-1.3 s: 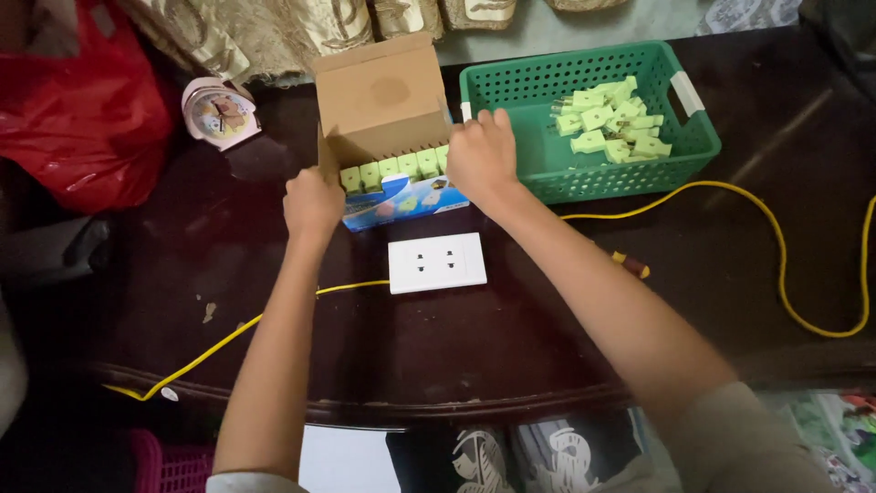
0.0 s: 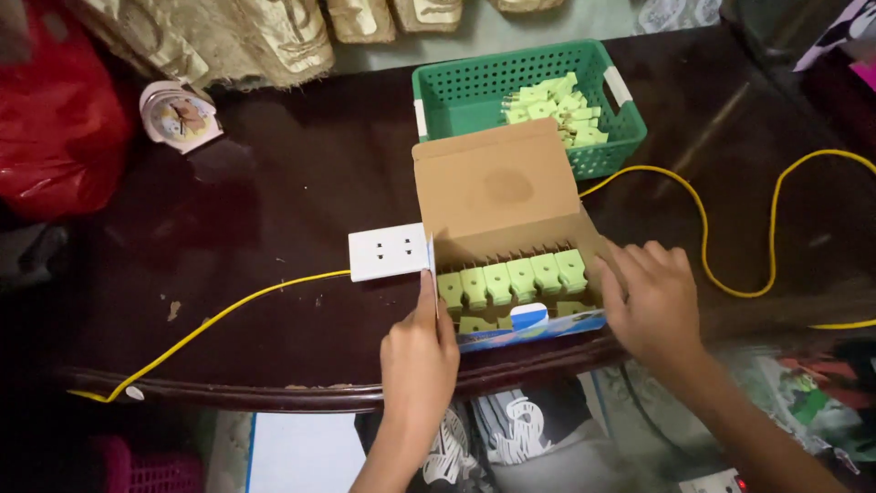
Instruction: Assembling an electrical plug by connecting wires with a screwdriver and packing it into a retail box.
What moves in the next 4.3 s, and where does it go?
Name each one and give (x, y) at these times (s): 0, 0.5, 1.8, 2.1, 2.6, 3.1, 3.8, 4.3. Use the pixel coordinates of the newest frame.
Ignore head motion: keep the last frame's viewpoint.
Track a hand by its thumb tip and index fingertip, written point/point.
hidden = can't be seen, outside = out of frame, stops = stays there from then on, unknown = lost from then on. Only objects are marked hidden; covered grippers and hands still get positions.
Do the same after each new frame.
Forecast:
left hand: (440, 316)/(425, 270) (451, 299)/(457, 275) (522, 326)/(508, 282) (526, 335)/(517, 301) (488, 329)/(506, 305) (494, 339)/(492, 312) (523, 340)/(506, 317) (523, 325)/(518, 315)
right hand: (603, 262)/(598, 246) (620, 260)/(590, 245) (596, 308)/(590, 288) (589, 310)/(584, 299) (589, 317)/(586, 298) (589, 315)/(583, 301) stops

